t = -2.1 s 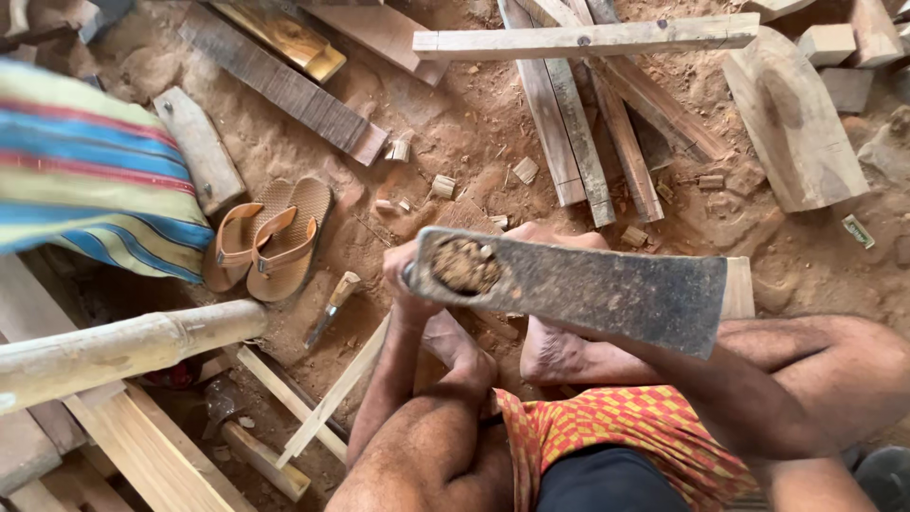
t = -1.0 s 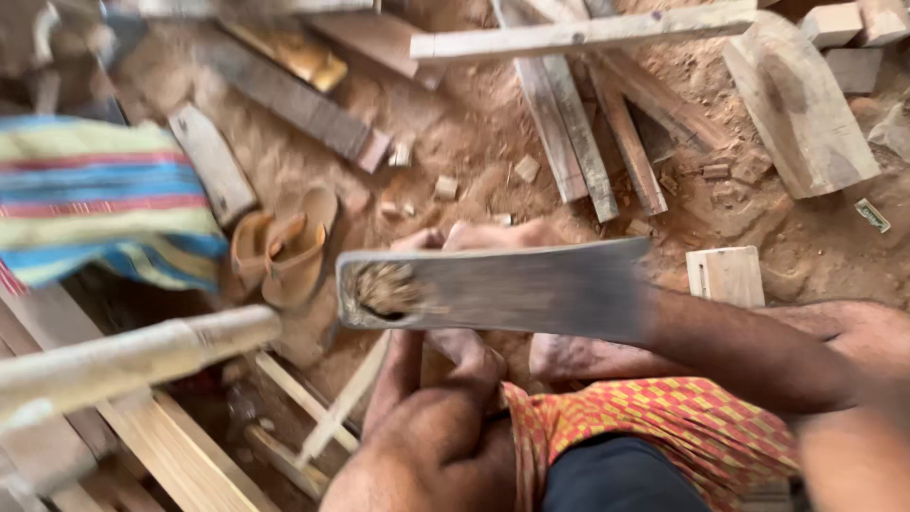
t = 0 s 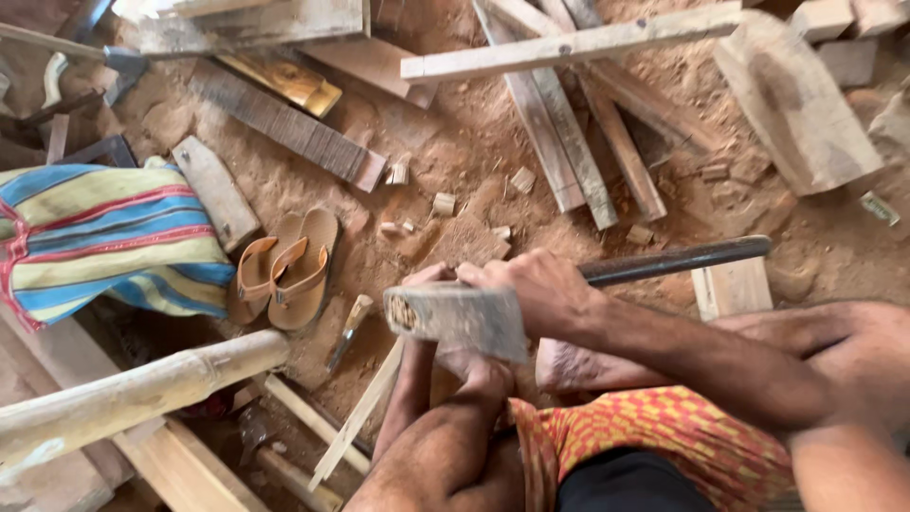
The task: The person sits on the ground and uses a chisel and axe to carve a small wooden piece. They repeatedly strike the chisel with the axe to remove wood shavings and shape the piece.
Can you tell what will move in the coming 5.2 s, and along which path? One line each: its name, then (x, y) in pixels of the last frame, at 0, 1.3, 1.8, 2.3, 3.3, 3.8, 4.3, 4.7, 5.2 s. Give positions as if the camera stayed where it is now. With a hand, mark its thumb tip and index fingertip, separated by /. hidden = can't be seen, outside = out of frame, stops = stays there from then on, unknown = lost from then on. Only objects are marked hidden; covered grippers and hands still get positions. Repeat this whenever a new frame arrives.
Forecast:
axe (adze) with dark handle: (476, 313) (586, 242) (560, 212) (607, 200) (615, 164) (616, 172) (610, 170) (626, 121) (565, 160)
large chisel with metal-ringed handle: hidden (498, 293) hidden hidden (372, 211) (390, 232) (395, 235) (436, 204) (452, 215)
left hand: (435, 263)/(442, 264) (493, 287)/(494, 262) unknown
right hand: (476, 307)/(471, 274) (501, 228)/(509, 216) (536, 201)/(546, 190) (545, 225)/(556, 215) (551, 180)/(571, 171) (557, 187)/(573, 177) (555, 186)/(571, 176) (573, 133)/(583, 119) (545, 219)/(553, 192)

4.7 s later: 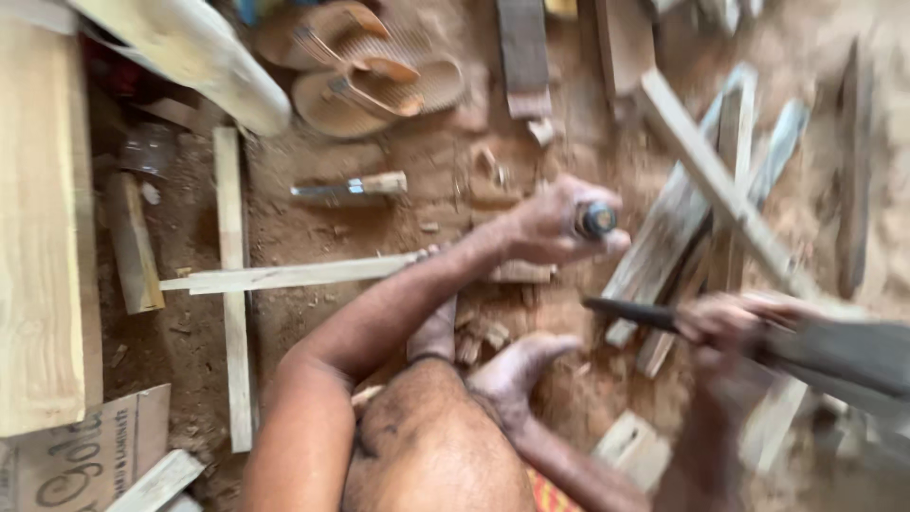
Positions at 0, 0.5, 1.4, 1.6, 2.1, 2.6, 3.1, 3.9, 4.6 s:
axe (adze) with dark handle: (803, 351) (710, 310) (735, 376) (744, 393) (760, 401) (749, 393) (743, 393) (713, 344) (746, 378)
large chisel with metal-ringed handle: (593, 219) (590, 240) (596, 214) (580, 215) (568, 210) (599, 224) (544, 211) (568, 212) (574, 224)
left hand: (623, 244)/(602, 238) (623, 265)/(620, 250) (628, 225)/(591, 224) (623, 231)/(594, 231) (605, 223)/(577, 226) (632, 245)/(602, 239) (590, 227)/(555, 224) (608, 230)/(575, 232) (613, 241)/(581, 239)
right hand: (757, 311)/(765, 308) (640, 323)/(663, 311) (667, 326)/(686, 325) (679, 342)/(696, 344) (694, 347)/(703, 352) (685, 342)/(697, 344) (680, 340)/(693, 342) (642, 299)/(652, 298) (684, 332)/(696, 331)

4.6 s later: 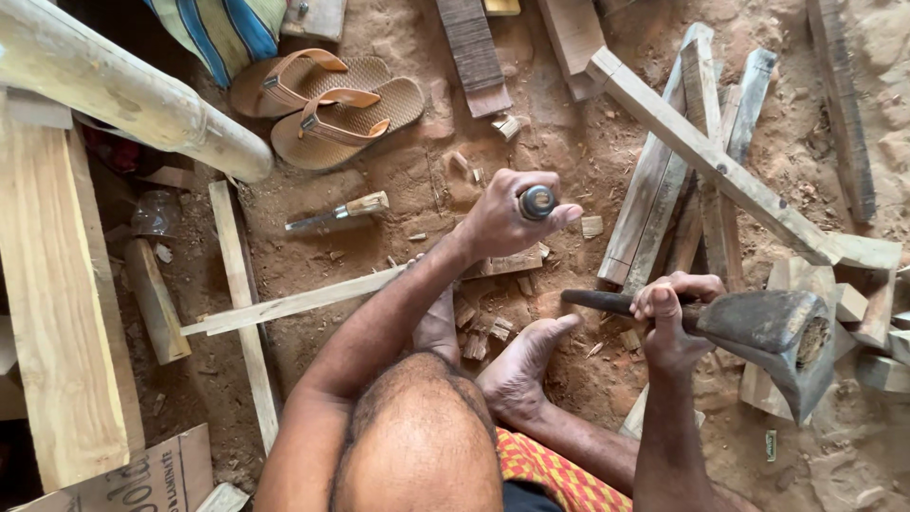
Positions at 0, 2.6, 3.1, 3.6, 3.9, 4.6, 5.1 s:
axe (adze) with dark handle: (732, 321) (629, 234) (578, 243) (570, 241) (613, 276) (727, 320) (745, 338)
large chisel with metal-ringed handle: (536, 203) (515, 219) (513, 220) (511, 221) (510, 221) (502, 215) (506, 193)
left hand: (574, 211)/(547, 216) (550, 226)/(546, 223) (552, 224)/(542, 222) (556, 229)/(550, 226) (549, 227)/(541, 206) (541, 218)/(523, 202) (548, 195)/(528, 207)
right hand: (662, 287)/(677, 284) (574, 254)/(590, 252) (575, 259)/(581, 263) (593, 269)/(608, 269) (564, 274)/(569, 257) (649, 276)/(652, 279) (673, 296)/(679, 305)

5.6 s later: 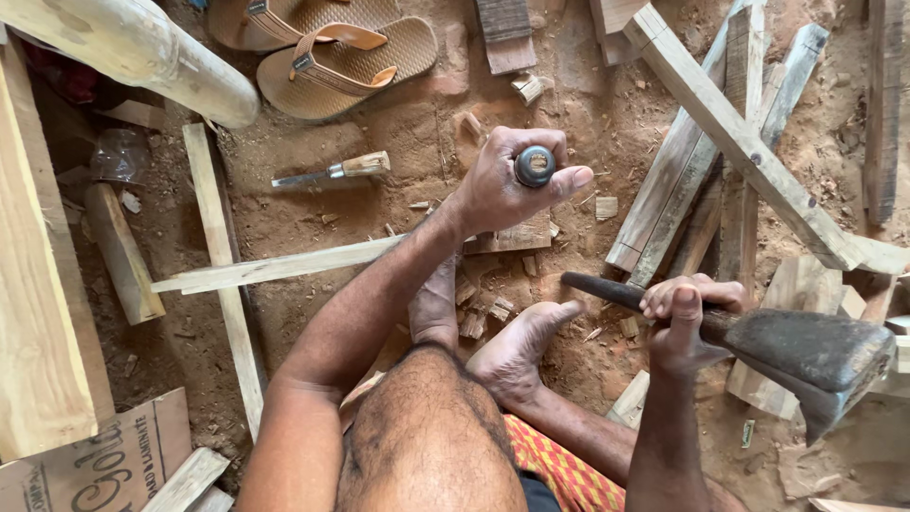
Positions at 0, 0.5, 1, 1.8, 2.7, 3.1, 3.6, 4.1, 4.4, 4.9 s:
axe (adze) with dark handle: (761, 338) (748, 337) (745, 344) (774, 263) (659, 236) (817, 234) (737, 187) (703, 295) (708, 355) (701, 333)
large chisel with metal-ringed handle: (533, 166) (567, 175) (536, 177) (568, 211) (545, 199) (555, 202) (542, 193) (550, 146) (480, 103) (307, 242)
left hand: (579, 176)/(554, 184) (604, 192)/(578, 192) (580, 188)/(551, 193) (603, 222)/(576, 218) (592, 210)/(582, 205) (593, 207)/(570, 208) (588, 201)/(567, 198) (599, 178)/(572, 170) (536, 115)/(537, 119) (360, 243)/(362, 195)
right hand: (686, 289)/(694, 298) (673, 288)/(684, 294) (672, 294)/(682, 297) (807, 278)/(812, 251) (617, 260)/(629, 262) (726, 223)/(725, 226) (636, 239)/(646, 245) (599, 258)/(618, 243) (628, 300)/(650, 295) (625, 279)/(637, 275)

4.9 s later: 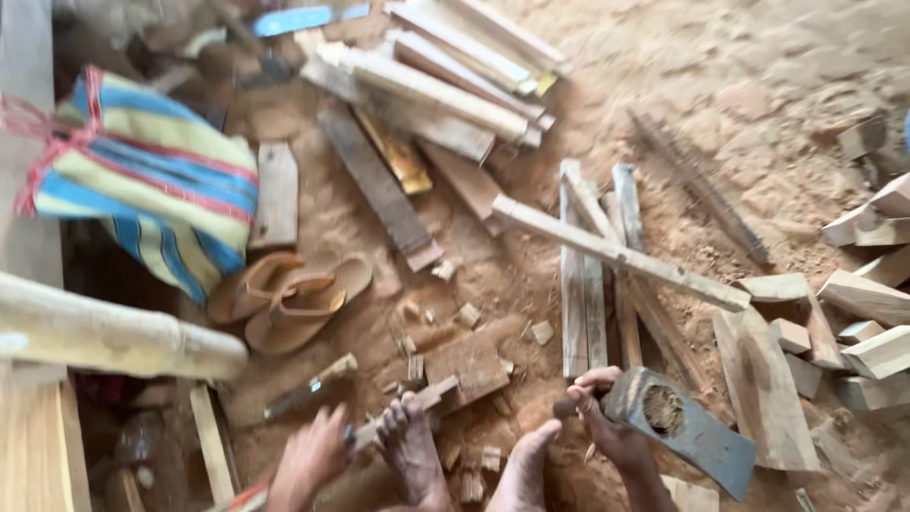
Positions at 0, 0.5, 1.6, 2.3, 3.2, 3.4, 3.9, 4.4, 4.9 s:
axe (adze) with dark handle: (657, 415) (661, 398) (690, 403) (680, 417) (683, 413) (691, 401) (702, 385) stops
large chisel with metal-ringed handle: (306, 462) (274, 505) (345, 447) (270, 511) outside (269, 509) (430, 341) stops
long pale wooden strip with tenon ends: (358, 437) (346, 447) (330, 465) (352, 445) (346, 459) (344, 459) (327, 461) stops
left hand: (353, 446)/(347, 401) (340, 450)/(338, 439) (362, 465)/(348, 447) (340, 466)/(344, 431) (328, 467)/(339, 447) (335, 456)/(346, 434) (465, 336)/(451, 350) stops
right hand: (574, 392)/(583, 384) (584, 386)/(591, 378) (615, 387)/(627, 379) (602, 399)/(618, 388) (608, 398)/(620, 386) (620, 389)/(633, 380) (639, 374)/(652, 372) (645, 374)/(657, 371) (634, 375)/(645, 370)

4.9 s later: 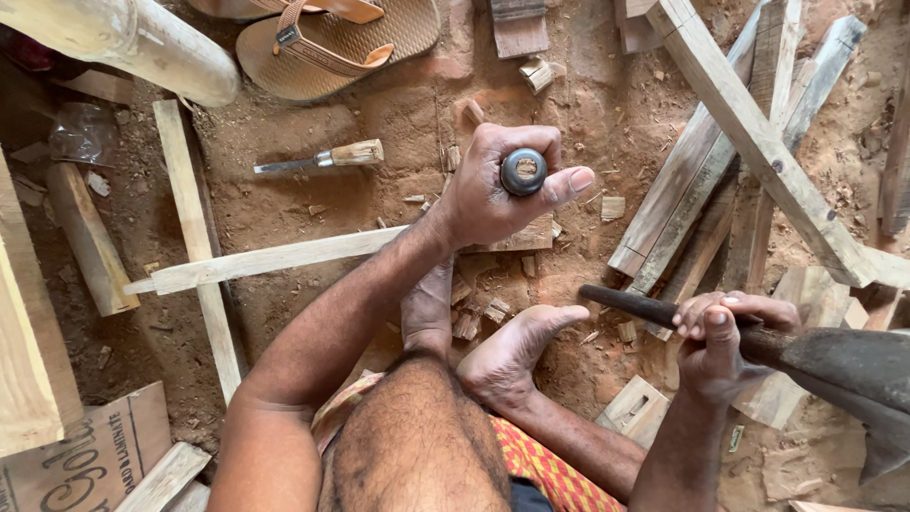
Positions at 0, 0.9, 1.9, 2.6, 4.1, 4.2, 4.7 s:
axe (adze) with dark handle: (803, 356) (849, 313) (887, 273) (829, 331) (691, 343) (681, 320) (610, 263)
large chisel with metal-ringed handle: (522, 172) (581, 184) (583, 198) (597, 208) (512, 220) (520, 220) hidden
left hand: (581, 182)/(538, 191) (621, 194)/(593, 197) (619, 208)/(590, 209) (637, 220)/(604, 219) (573, 227)/(533, 226) (577, 227)/(537, 228) (534, 224)/(507, 215)
right hand: (723, 311)/(738, 310) (758, 275)/(804, 261) (769, 252)/(773, 257) (707, 286)/(726, 277) (610, 282)/(622, 282) (591, 262)/(607, 258) (596, 264)/(607, 247)

